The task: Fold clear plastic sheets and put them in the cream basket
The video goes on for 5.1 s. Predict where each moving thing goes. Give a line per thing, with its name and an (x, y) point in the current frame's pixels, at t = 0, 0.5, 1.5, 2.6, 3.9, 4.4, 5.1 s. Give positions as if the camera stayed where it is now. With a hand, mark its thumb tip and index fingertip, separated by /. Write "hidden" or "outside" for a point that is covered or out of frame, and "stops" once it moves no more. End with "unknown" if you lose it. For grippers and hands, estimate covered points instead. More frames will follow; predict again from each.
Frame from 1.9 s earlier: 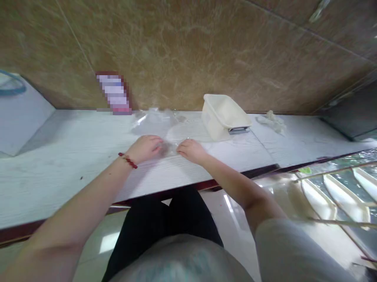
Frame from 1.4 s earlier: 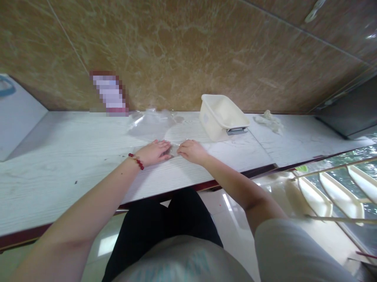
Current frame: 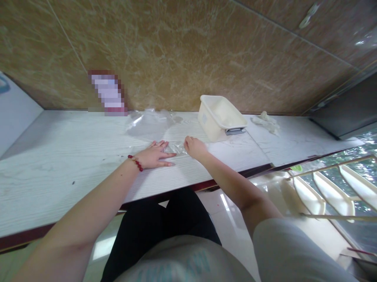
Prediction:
clear plastic sheet: (174, 149) (174, 149) (175, 148) (170, 148) (170, 148) (166, 150) (165, 147)
right hand: (186, 143)/(186, 143) (186, 146)/(186, 145) (188, 142)/(189, 142) (179, 141)/(178, 143) (187, 146)/(185, 146) (168, 144)/(169, 140) (170, 139)/(169, 138)

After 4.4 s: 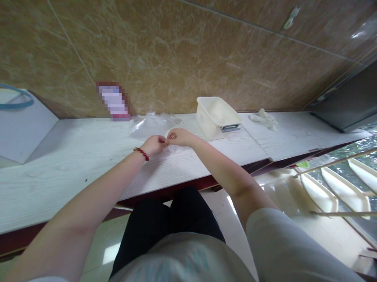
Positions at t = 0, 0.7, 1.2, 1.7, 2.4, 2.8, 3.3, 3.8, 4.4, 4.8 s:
clear plastic sheet: (166, 149) (165, 146) (164, 145) (161, 148) (159, 146) (157, 147) (156, 149) (153, 150) (149, 151) (149, 151)
left hand: (170, 145)/(167, 147) (163, 148)/(164, 149) (163, 145)/(164, 145) (158, 148)/(158, 141) (157, 149)/(155, 141) (155, 149)/(154, 144) (163, 164)/(161, 150) (162, 163)/(161, 151) (140, 151)/(134, 150) (144, 148)/(140, 146)
right hand: (167, 143)/(169, 140) (170, 139)/(168, 138) (165, 145)/(162, 135) (162, 156)/(162, 144) (163, 143)/(156, 138) (160, 143)/(158, 136) (161, 142)/(158, 137) (161, 148)/(155, 148) (160, 156)/(157, 151) (158, 160)/(154, 154)

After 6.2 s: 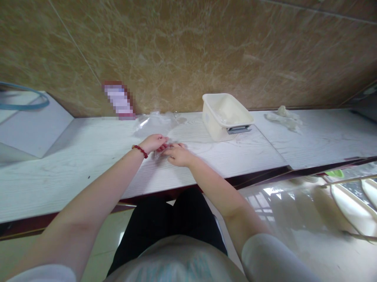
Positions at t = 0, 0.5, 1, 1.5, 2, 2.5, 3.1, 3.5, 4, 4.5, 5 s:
clear plastic sheet: (162, 151) (164, 150) (166, 150) (164, 151) (163, 150) (160, 152) (159, 151) (162, 148) (170, 137) (173, 139) (169, 142)
left hand: (168, 140)/(167, 144) (163, 144)/(165, 145) (165, 151)/(165, 152) (165, 153)/(165, 145) (160, 156)/(162, 147) (156, 159)/(157, 146) (153, 153)/(156, 153) (160, 146)/(162, 145) (165, 128)/(167, 131) (171, 135)/(170, 138) (160, 130)/(168, 137)
right hand: (169, 159)/(162, 156) (172, 149)/(165, 149) (168, 148)/(169, 146) (166, 149)/(162, 144) (167, 152)/(164, 145) (163, 158)/(161, 147) (164, 159)/(160, 151) (162, 159)/(161, 147) (174, 137)/(170, 140) (177, 135)/(176, 136) (174, 136)/(173, 141)

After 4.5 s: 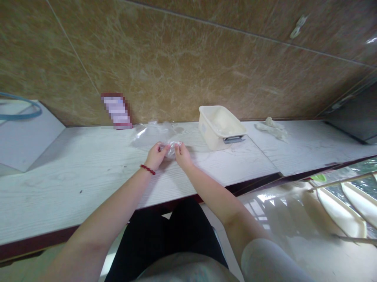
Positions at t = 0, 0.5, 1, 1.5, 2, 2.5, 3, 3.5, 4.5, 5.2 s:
left hand: (170, 145)/(168, 147) (160, 141)/(166, 147) (170, 144)/(168, 147) (163, 139)/(167, 143) (160, 137)/(167, 142) (161, 137)/(168, 143) (166, 140)/(168, 145) (171, 147)/(169, 150) (159, 154)/(159, 144) (157, 148)/(156, 149)
right hand: (175, 145)/(174, 146) (173, 146)/(171, 151) (167, 150)/(170, 148) (177, 144)/(179, 144) unknown

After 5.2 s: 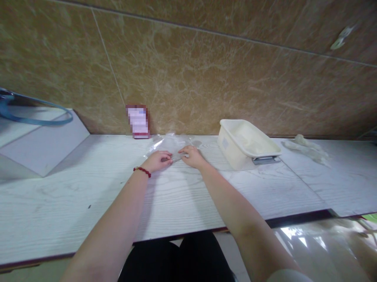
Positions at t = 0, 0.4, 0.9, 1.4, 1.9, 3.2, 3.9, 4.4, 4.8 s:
left hand: (173, 162)/(171, 163) (172, 158)/(172, 161) (173, 159)/(172, 162) (173, 161)/(171, 162) (173, 162)/(171, 162) (171, 157)/(171, 157) (169, 153)/(169, 152) (180, 160)/(178, 163) (179, 160)/(178, 153)
right hand: (183, 157)/(178, 154) (181, 158)/(177, 156) (179, 155)/(177, 157) (178, 157)/(176, 158) (178, 158)/(176, 158) (175, 158)/(175, 155) (177, 155)/(177, 146) (184, 149)/(183, 146) (182, 149)/(181, 147)

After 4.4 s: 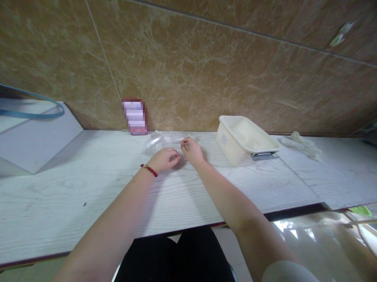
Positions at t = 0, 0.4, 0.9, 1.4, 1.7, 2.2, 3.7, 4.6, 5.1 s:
clear plastic sheet: (170, 142) (170, 142) (176, 134) (180, 110) (179, 100) (174, 120) (161, 184) (161, 206) (168, 215)
left hand: (179, 156)/(176, 159) (177, 157)/(176, 149) (175, 156)/(174, 152) (175, 155)/(175, 152) (175, 155)/(175, 151) (176, 145)/(178, 146) (97, 176)/(124, 167) (131, 214)/(129, 200) (160, 246)/(163, 217)
right hand: (183, 145)/(182, 142) (181, 145)/(180, 143) (188, 123)/(187, 122) (189, 100)/(189, 101) (191, 89)/(191, 91) (179, 102)/(177, 101) (187, 177)/(185, 179) (195, 202)/(191, 197) (192, 212)/(188, 210)

